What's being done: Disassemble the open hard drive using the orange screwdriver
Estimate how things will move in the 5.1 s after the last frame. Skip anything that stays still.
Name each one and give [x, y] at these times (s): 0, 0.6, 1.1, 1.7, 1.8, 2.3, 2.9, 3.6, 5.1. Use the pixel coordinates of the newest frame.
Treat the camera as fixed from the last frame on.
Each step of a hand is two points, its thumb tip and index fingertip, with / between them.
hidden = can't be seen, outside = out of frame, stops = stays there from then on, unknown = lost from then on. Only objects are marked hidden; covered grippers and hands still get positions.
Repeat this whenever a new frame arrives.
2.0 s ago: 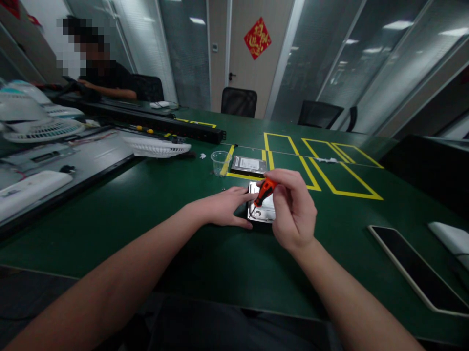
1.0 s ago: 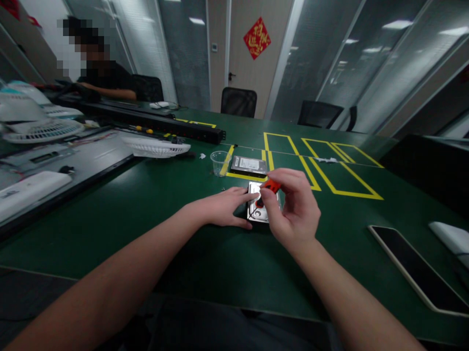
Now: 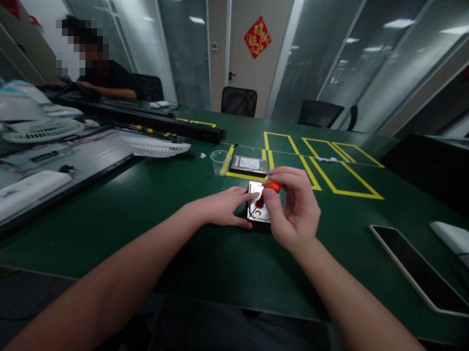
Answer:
right hand: [267, 192]/[265, 182] [251, 194]/[261, 182] [273, 191]/[258, 173] [268, 191]/[265, 181] [266, 191]/[266, 183] [258, 194]/[269, 182] [278, 191]/[259, 173] [263, 191]/[263, 179] [276, 191]/[261, 173]

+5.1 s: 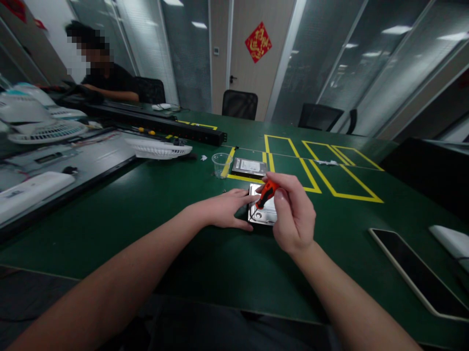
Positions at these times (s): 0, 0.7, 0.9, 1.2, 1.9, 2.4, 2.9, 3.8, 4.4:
right hand: [277, 194]/[262, 176] [267, 193]/[267, 181] [268, 194]/[266, 181] [279, 193]/[265, 181] [276, 193]/[265, 182] [268, 194]/[267, 185] [267, 195]/[263, 182] [264, 195]/[264, 185] [272, 194]/[261, 178]

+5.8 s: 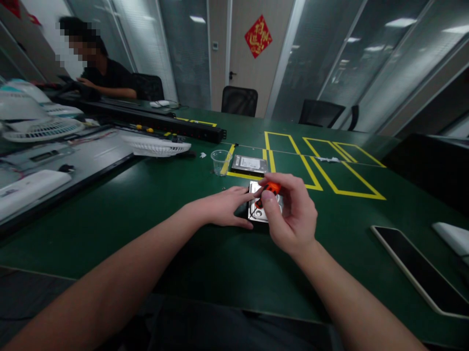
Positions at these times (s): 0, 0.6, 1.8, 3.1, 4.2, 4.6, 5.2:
right hand: [265, 195]/[261, 180] [276, 191]/[262, 177] [268, 191]/[259, 171] stops

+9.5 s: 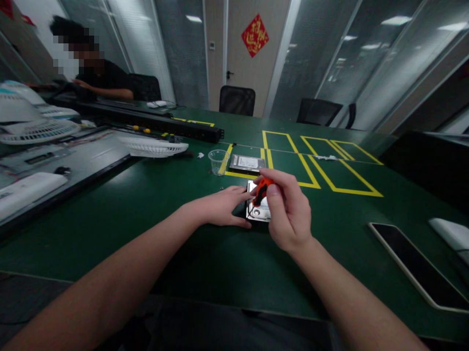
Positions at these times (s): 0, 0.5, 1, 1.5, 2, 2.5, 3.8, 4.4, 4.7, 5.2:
right hand: [268, 190]/[255, 172] [262, 192]/[253, 172] [264, 191]/[253, 173] [260, 194]/[252, 174] [257, 196]/[249, 177] [257, 193]/[251, 174] [273, 188]/[255, 168] [261, 190]/[254, 170] [272, 187]/[258, 171] [266, 189]/[254, 169]

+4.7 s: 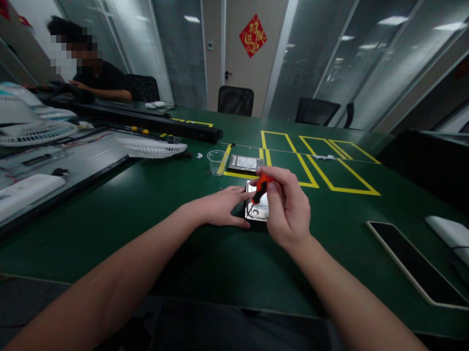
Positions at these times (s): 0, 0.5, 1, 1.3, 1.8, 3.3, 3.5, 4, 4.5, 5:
right hand: [269, 186]/[256, 171] [264, 189]/[251, 169] [255, 190]/[255, 175] [268, 188]/[255, 170] [262, 189]/[251, 171] [268, 187]/[252, 163] [257, 187]/[254, 173] [264, 186]/[256, 170] [270, 186]/[253, 164] [255, 188]/[256, 171]

